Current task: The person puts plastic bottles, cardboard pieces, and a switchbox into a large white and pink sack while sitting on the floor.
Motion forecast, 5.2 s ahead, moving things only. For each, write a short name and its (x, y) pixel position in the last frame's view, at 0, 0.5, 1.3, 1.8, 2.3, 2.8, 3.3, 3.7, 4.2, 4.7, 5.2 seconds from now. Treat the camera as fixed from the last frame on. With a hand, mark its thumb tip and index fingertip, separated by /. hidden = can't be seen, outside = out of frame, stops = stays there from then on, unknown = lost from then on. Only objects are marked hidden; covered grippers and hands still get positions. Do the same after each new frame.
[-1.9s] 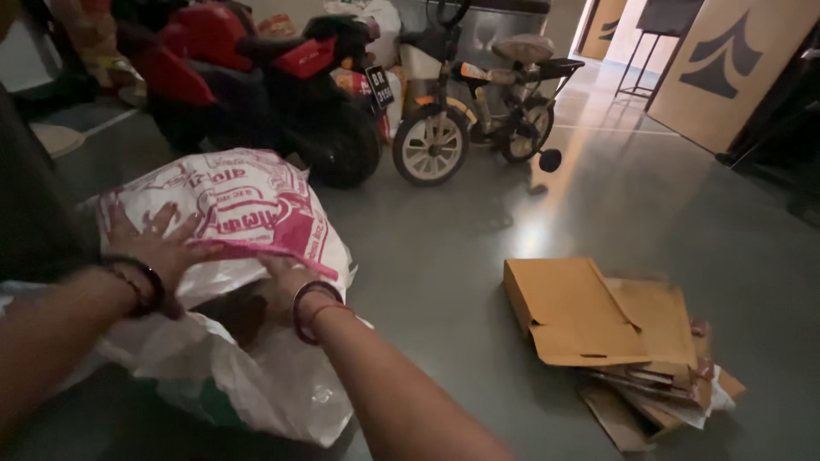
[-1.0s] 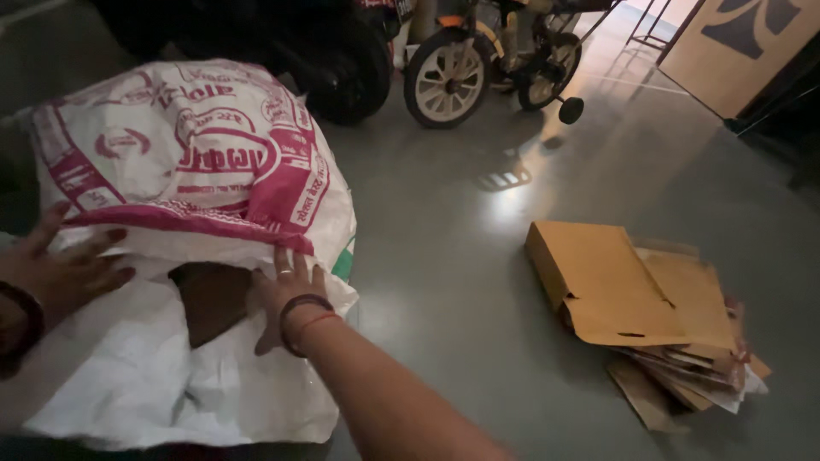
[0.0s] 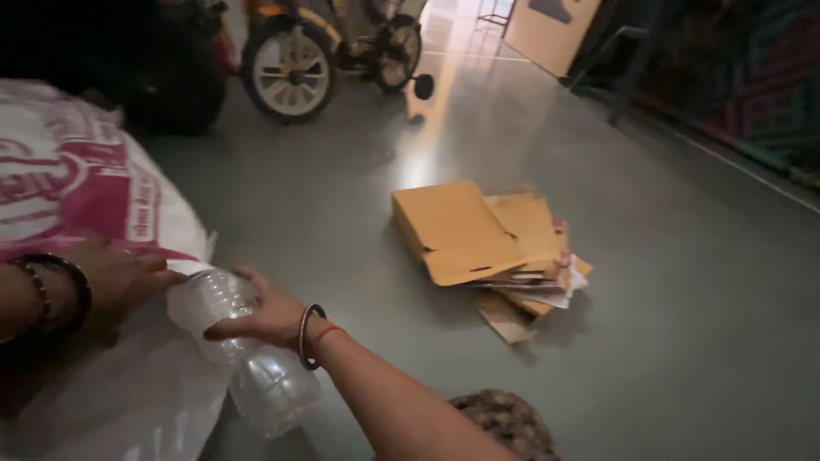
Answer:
white and pink sack: (90, 243) (198, 346) (138, 263) (43, 279) (43, 319) (57, 291) (18, 266) (13, 266) (16, 301) (22, 348) (13, 342)
clear plastic bottle with blue cap: (250, 352) (363, 316) (381, 287) stops
left hand: (134, 329)/(186, 282) (307, 319)/(302, 268) (171, 324)/(178, 244) (144, 344)/(148, 331) (126, 351)/(142, 336) (33, 230)/(51, 183) outside outside/(7, 127) (42, 236)/(50, 234) (6, 308)/(24, 298) outside/(8, 311)
right hand: (210, 339)/(239, 271) (345, 290)/(385, 263) (318, 306)/(318, 269) (268, 337)/(270, 305) (130, 338)/(176, 225) (96, 287)/(148, 201) (41, 248)/(55, 174) (70, 247)/(38, 221) (85, 233)/(89, 218) (55, 275)/(105, 212) (58, 309)/(29, 213)

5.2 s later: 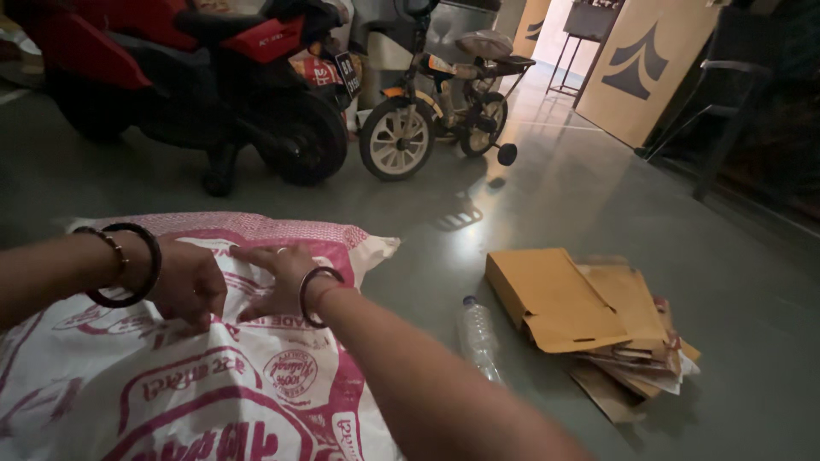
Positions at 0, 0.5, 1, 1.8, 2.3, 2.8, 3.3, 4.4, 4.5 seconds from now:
white and pink sack: (205, 352) (208, 336) (205, 318) (203, 275) (222, 163) (276, 165) (319, 137) (315, 124) (301, 101)
left hand: (200, 329)/(208, 327) (199, 331)/(205, 326) (241, 215)/(219, 208) (229, 144)/(232, 148) (229, 21)/(235, 36) (201, 42)/(213, 37) outside outside outside
right hand: (238, 330)/(227, 253) (253, 276)/(258, 272) (207, 305)/(180, 265) (256, 153)/(276, 136) (268, 55)/(275, 47) (335, 6)/outside outside (311, 33)/(342, 5) outside

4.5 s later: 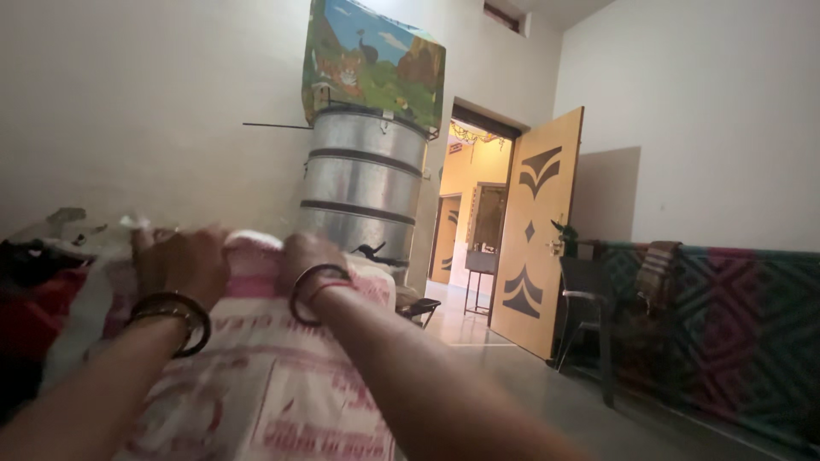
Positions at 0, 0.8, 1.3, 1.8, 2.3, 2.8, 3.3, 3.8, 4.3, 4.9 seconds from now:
white and pink sack: (243, 359) (253, 349) (272, 362) (274, 368) (260, 339) (265, 354) (270, 333) (260, 332) (238, 314) (249, 321)
left hand: (219, 244)/(223, 244) (230, 224)/(238, 209) (298, 300)/(227, 212) (259, 278)/(239, 240) (275, 224)/(247, 198) (254, 293)/(240, 290) (257, 249)/(237, 250) (274, 294)/(253, 296) (247, 226)/(236, 228) (271, 226)/(276, 233)
right hand: (282, 279)/(291, 264) (294, 253)/(299, 247) (300, 259)/(310, 250) (277, 312)/(317, 219) (282, 289)/(303, 272) (302, 265)/(308, 253) (316, 274)/(327, 269) (299, 257)/(306, 246) (251, 304)/(299, 270) (289, 238)/(303, 245)

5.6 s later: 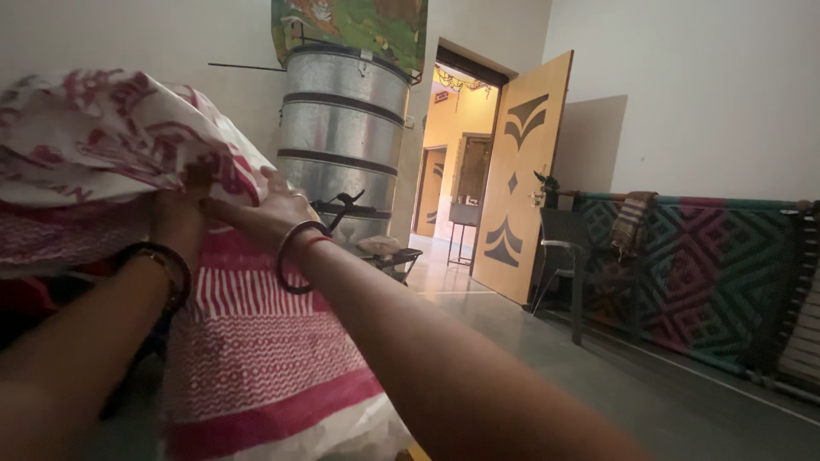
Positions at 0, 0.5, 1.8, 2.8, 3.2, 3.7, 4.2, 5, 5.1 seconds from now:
white and pink sack: (231, 269) (221, 284) (257, 312) (350, 361) (402, 444) (403, 460) (392, 455) (419, 457) (422, 460)
left hand: (209, 169)/(215, 196) (236, 206)/(205, 233) (264, 281)/(233, 268) (367, 319)/(352, 278) (409, 441)/(415, 383) outside/(423, 445) outside/(411, 460) outside outside
right hand: (212, 211)/(272, 175) (296, 236)/(294, 244) (344, 278)/(334, 269) (417, 345)/(407, 334) (444, 397)/(450, 381) outside outside outside outside

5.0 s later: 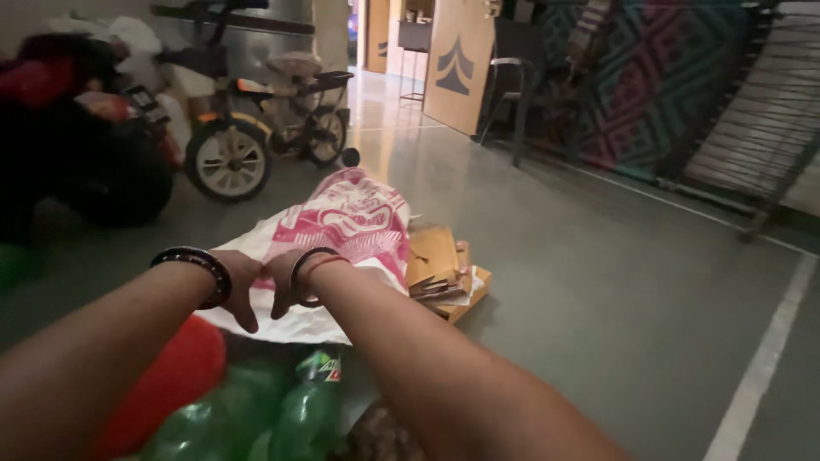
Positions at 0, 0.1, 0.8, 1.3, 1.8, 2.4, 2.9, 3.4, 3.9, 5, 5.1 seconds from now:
large plain green plastic bottle: (218, 416) (218, 416) (216, 445) (260, 330) (273, 313) (271, 334) (240, 292) (303, 310) (331, 308) (317, 324) (316, 324)
left hand: (247, 334)/(264, 279) (235, 352)/(247, 292) (223, 377)/(198, 382) (261, 269)/(261, 278) (279, 254)/(284, 251) (263, 303)/(239, 307) (226, 270)/(195, 301) (253, 305)/(238, 332) (258, 329)/(271, 312) (228, 312)/(243, 310) (228, 309)/(240, 305)
right hand: (280, 320)/(263, 276) (267, 330)/(251, 286) (256, 401)/(234, 374) (253, 372)/(277, 312) (254, 356)/(289, 311) (300, 303)/(299, 292) (254, 348)/(284, 296) (303, 328)/(305, 291) (337, 317)/(343, 294) (327, 332)/(329, 311) (327, 333)/(328, 310)

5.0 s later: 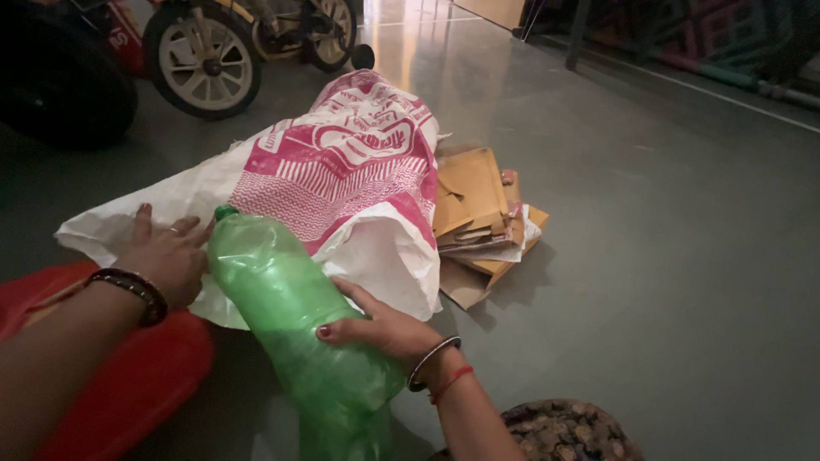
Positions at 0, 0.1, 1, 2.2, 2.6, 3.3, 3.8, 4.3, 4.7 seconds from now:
white and pink sack: (307, 192) (307, 192) (310, 194) (363, 193) (362, 197) (332, 191) (321, 197) (310, 202) (310, 202)
large plain green plastic bottle: (307, 320) (306, 320) (290, 319) (331, 261) (335, 270) (331, 331) (298, 214) (294, 243) (294, 243)
left hand: (186, 288)/(212, 280) (185, 284)/(206, 275) (177, 298)/(202, 275) (283, 291)/(283, 268) (297, 282)/(291, 260) (264, 185)/(267, 138) (272, 202)/(287, 155) (282, 284)/(288, 226) (295, 350)/(289, 298)
right hand: (326, 331)/(329, 285) (324, 332)/(329, 284) (318, 333)/(328, 290) (344, 287)/(351, 249) (356, 289)/(348, 257) (366, 323)/(343, 293) (307, 177)/(295, 188) (293, 267)/(302, 243) (317, 353)/(330, 318)

